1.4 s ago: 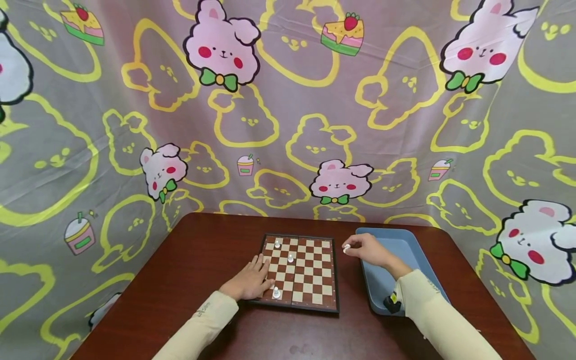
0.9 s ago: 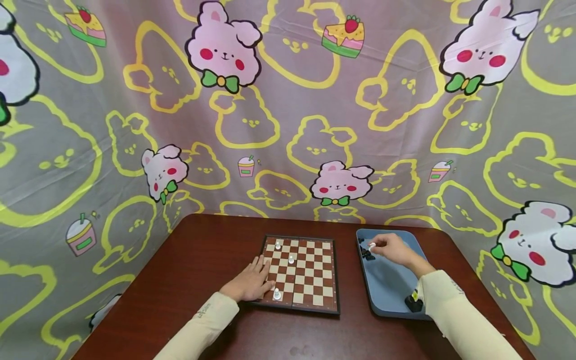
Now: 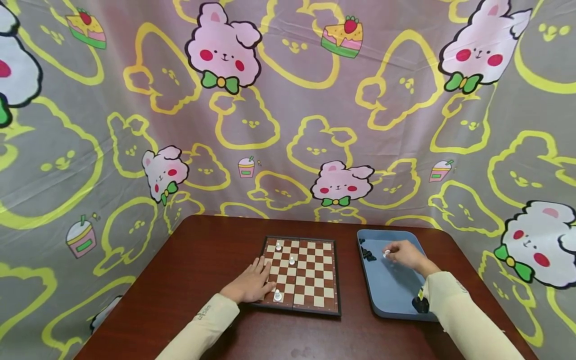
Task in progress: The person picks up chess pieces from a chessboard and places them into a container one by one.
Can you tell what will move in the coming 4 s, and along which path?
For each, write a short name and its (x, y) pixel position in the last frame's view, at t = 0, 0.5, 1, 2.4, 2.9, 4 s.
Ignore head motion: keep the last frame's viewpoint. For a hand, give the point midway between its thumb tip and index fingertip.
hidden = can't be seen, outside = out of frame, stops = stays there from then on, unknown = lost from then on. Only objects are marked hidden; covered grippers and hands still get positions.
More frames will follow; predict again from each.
white chess piece: (386, 253) (372, 237) stops
right hand: (385, 256) (382, 255) (361, 253) (292, 294) (284, 293) (276, 296)

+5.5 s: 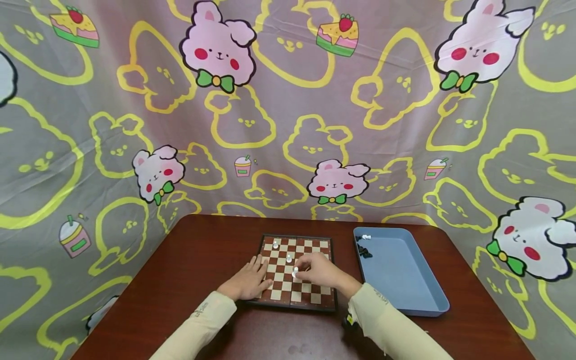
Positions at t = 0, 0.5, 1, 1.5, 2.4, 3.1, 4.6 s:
white chess piece: (295, 272) (320, 254) (347, 242) (371, 238) (375, 249) (376, 261) (376, 261)
right hand: (293, 274) (318, 258) (346, 245) (369, 240) (377, 249) (364, 244) (300, 258)

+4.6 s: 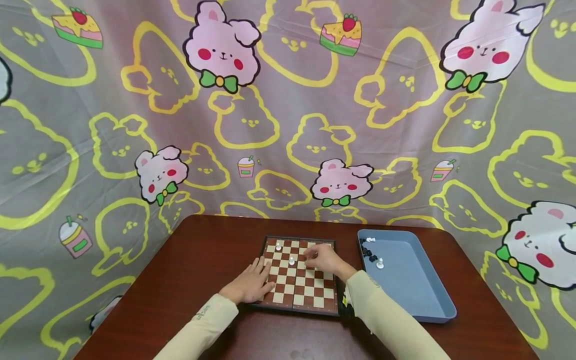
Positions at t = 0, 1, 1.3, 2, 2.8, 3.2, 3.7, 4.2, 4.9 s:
white chess piece: (292, 260) (292, 261) (291, 261) (299, 257) (335, 246) (354, 244) (375, 249) (387, 252) (387, 253)
right hand: (303, 259) (289, 262) (289, 262) (296, 259) (334, 246) (351, 245) (370, 249) (382, 253) (386, 252)

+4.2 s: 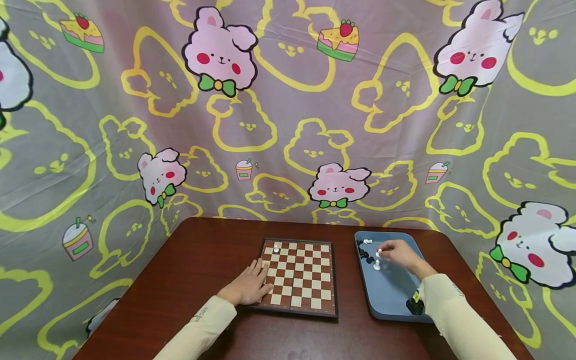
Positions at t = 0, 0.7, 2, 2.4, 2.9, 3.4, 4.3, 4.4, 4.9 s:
white chess piece: (276, 248) (276, 248) (276, 248) (276, 248) (276, 248) (276, 248) (278, 252) (279, 252) (293, 255)
right hand: (378, 254) (383, 253) (312, 256) (297, 255) (287, 251) (277, 249) (276, 253) (278, 254) (292, 256)

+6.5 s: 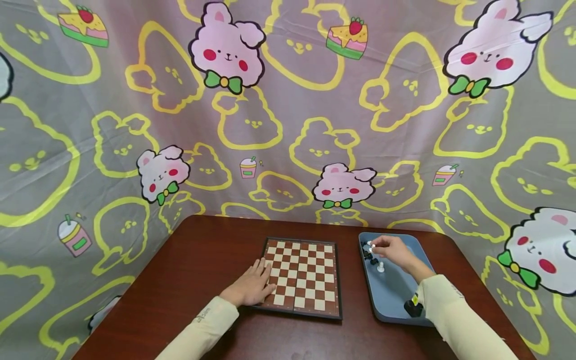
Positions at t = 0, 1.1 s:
white chess piece: (372, 248) (389, 263)
right hand: (370, 248) (382, 253)

